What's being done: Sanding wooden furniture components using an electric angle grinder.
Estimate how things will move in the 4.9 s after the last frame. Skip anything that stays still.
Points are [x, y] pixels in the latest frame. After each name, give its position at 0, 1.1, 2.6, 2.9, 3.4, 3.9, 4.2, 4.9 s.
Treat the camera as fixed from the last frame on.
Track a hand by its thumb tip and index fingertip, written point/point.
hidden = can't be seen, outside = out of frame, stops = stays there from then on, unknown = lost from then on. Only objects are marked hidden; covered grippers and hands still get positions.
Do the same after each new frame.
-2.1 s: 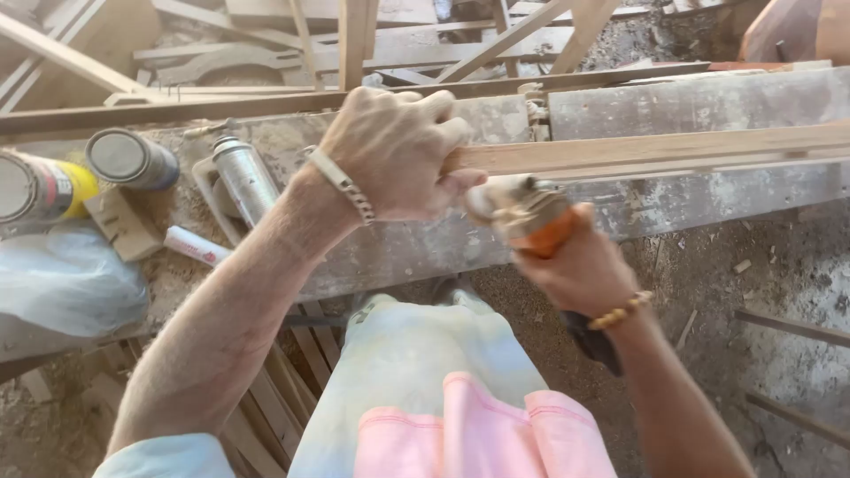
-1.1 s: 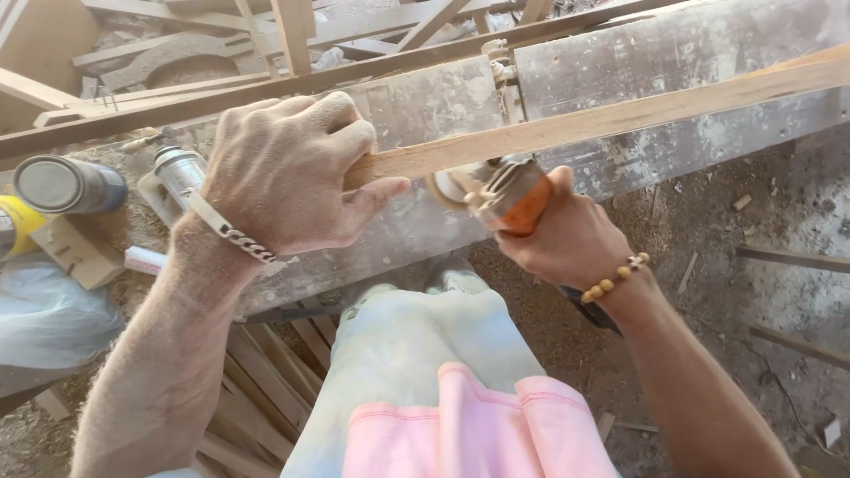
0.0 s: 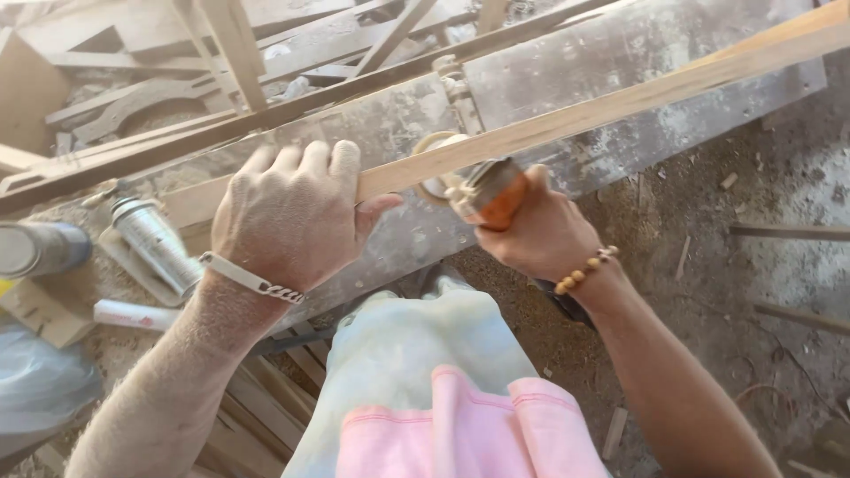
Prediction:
orange and black angle grinder: [495, 195] [506, 184] [651, 167] [592, 175] [563, 177] [616, 179] [629, 176] [636, 162]
long wooden furniture frame: [558, 125] [600, 97] [615, 121] [607, 119] [623, 97] [601, 76] [583, 87] [589, 72]
left hand: [403, 199]/[330, 183] [372, 193]/[299, 199] [306, 225]/[233, 210] [280, 227]/[219, 217] [311, 179]/[254, 163] [481, 119]/[405, 110] [447, 129]/[377, 136] [491, 121]/[427, 123]
right hand: [493, 231]/[519, 202] [499, 224]/[535, 180] [628, 202]/[666, 181] [586, 212]/[612, 181] [560, 210]/[602, 174] [602, 207]/[647, 172] [614, 204]/[664, 172] [614, 195]/[663, 166]

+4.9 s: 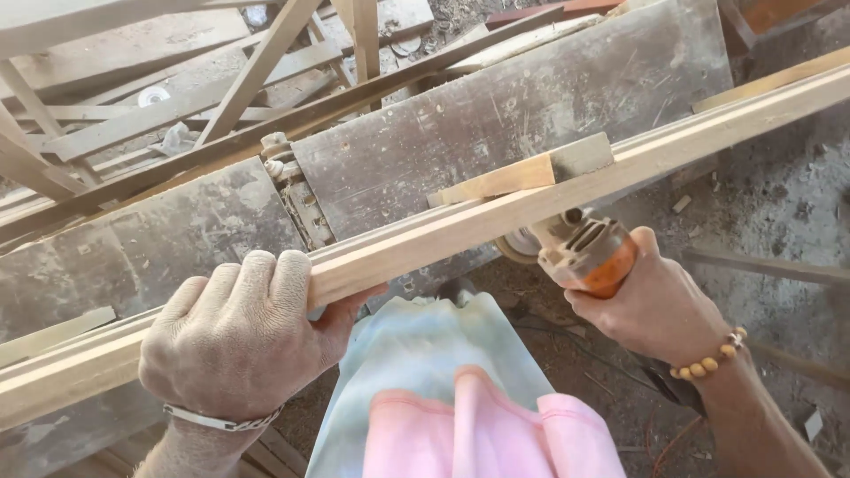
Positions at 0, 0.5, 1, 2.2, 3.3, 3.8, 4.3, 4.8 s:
orange and black angle grinder: [591, 258] [598, 263] [565, 277] [622, 230] [759, 181] outside outside [838, 40]
long wooden furniture frame: [505, 212] [530, 213] [529, 219] [565, 216] hidden hidden [647, 123] [773, 3]
left hand: [378, 283]/[286, 301] [359, 289]/[274, 314] [346, 294]/[269, 322] [485, 249]/[416, 259] unknown
right hand: [564, 300]/[623, 262] [572, 305]/[623, 267] [569, 317]/[591, 269] [615, 272]/[643, 249] [727, 220]/[746, 192] outside outside [836, 81]/outside

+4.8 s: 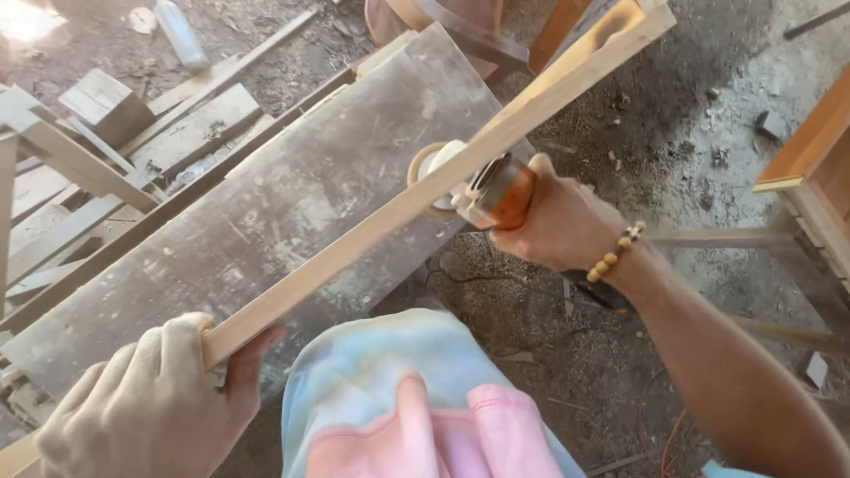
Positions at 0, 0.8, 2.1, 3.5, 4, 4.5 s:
orange and black angle grinder: [498, 194] [579, 190] [549, 217] [774, 100] [759, 102] [745, 104]
long wooden furniture frame: [365, 235] [418, 212] [421, 217] [385, 261] [376, 265] [374, 273]
left hand: [259, 337]/[191, 339] [365, 257]/[309, 282] [396, 248]/[340, 280] [391, 274]/[336, 293] [391, 276]/[331, 301] [394, 278]/[335, 303]
right hand: [504, 240]/[540, 188] [586, 226]/[617, 177] [568, 252]/[574, 208] outside unknown

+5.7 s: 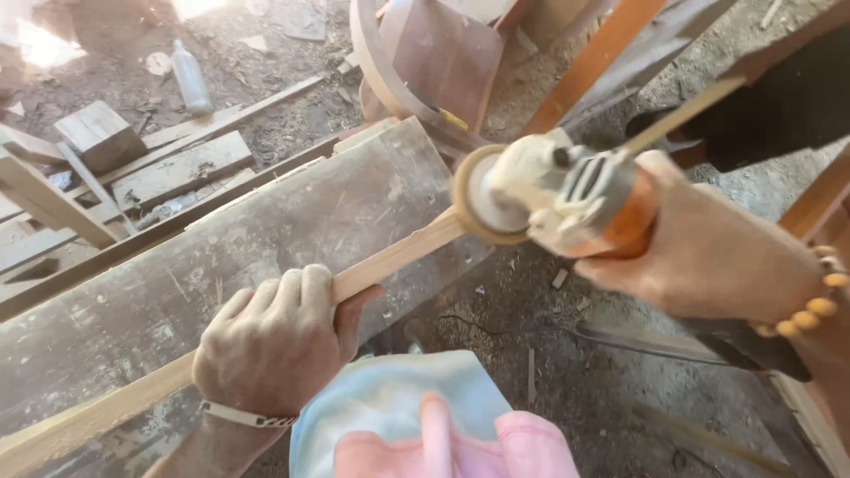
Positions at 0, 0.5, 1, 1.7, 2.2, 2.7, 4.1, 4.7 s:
orange and black angle grinder: [600, 206] [617, 191] [626, 182] [651, 179] [639, 172] [640, 171] [675, 126] [583, 212]
long wooden furniture frame: [348, 281] [345, 264] [350, 272] [347, 268] [346, 270] [337, 276] [302, 284] [312, 313]
left hand: [372, 280]/[315, 299] [367, 280]/[309, 287] [357, 288]/[308, 292] [349, 290]/[298, 300] [346, 289]/[297, 302] [348, 291]/[298, 300] [267, 307]/[204, 344] [298, 324]/[220, 272]

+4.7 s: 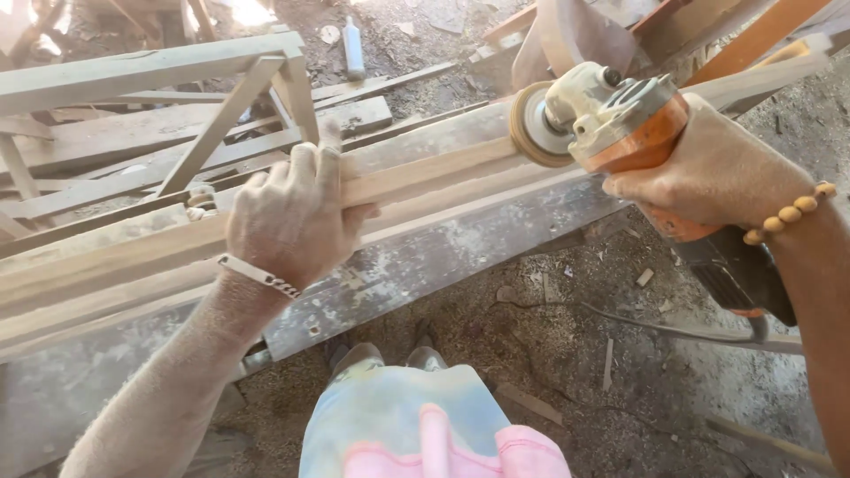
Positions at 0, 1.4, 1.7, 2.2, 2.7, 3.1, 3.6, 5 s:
orange and black angle grinder: [637, 130] [604, 157] [543, 165] [547, 168] [556, 162] [566, 151] [547, 159] [521, 175]
long wooden furniture frame: [385, 193] [387, 202] [373, 207] [374, 206] [375, 209] [380, 208] [373, 214] [354, 217]
left hand: [373, 197]/[321, 140] [336, 237]/[275, 238] [320, 242]/[262, 248] [320, 242]/[261, 254] [322, 247]/[268, 253] [326, 244]/[272, 257] [325, 250]/[274, 257] [320, 252]/[267, 258]
right hand: [609, 189]/[611, 140] [574, 218]/[576, 179] [525, 228]/[533, 181] [525, 224]/[526, 182] [533, 226]/[546, 175] [540, 220]/[546, 167] [523, 220]/[538, 172] [512, 244]/[535, 168]

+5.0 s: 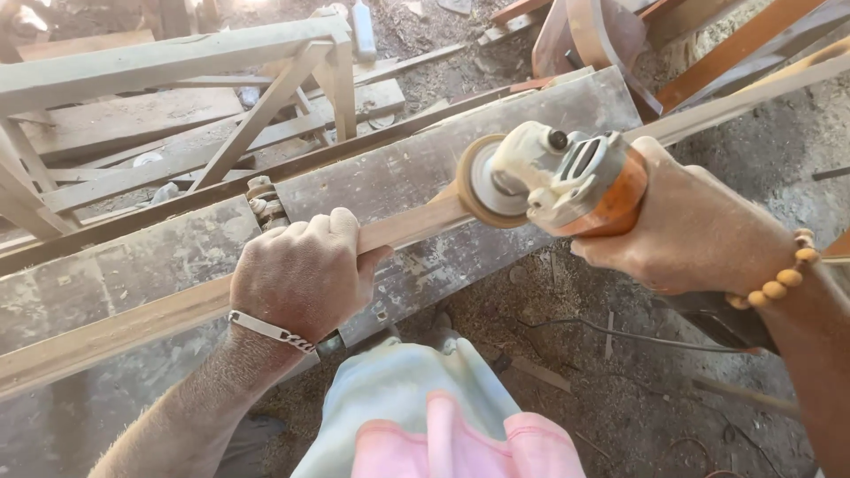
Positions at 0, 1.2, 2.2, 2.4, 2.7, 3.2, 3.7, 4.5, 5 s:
orange and black angle grinder: [595, 189] [627, 175] [617, 174] [594, 179] [491, 217] [629, 197] [693, 147] [536, 186] [596, 181]
long wooden furniture frame: [425, 220] [451, 215] [404, 220] [411, 225] [364, 245] [458, 214] [445, 209] [380, 229] [418, 214]
left hand: [389, 253]/[337, 257] [384, 253]/[329, 266] [330, 254]/[269, 256] [328, 257]/[264, 264] [322, 271]/[259, 275] [306, 269]/[248, 280] [280, 286]/[217, 301] [285, 287]/[222, 287] [271, 285]/[210, 296]
right hand: [583, 256]/[608, 183] [603, 236]/[617, 176] [673, 220]/[658, 176] [610, 236]/[603, 194] [505, 277]/[506, 227] [600, 256]/[617, 201] [661, 207]/[669, 183] [532, 259]/[530, 218] [569, 243]/[570, 199]

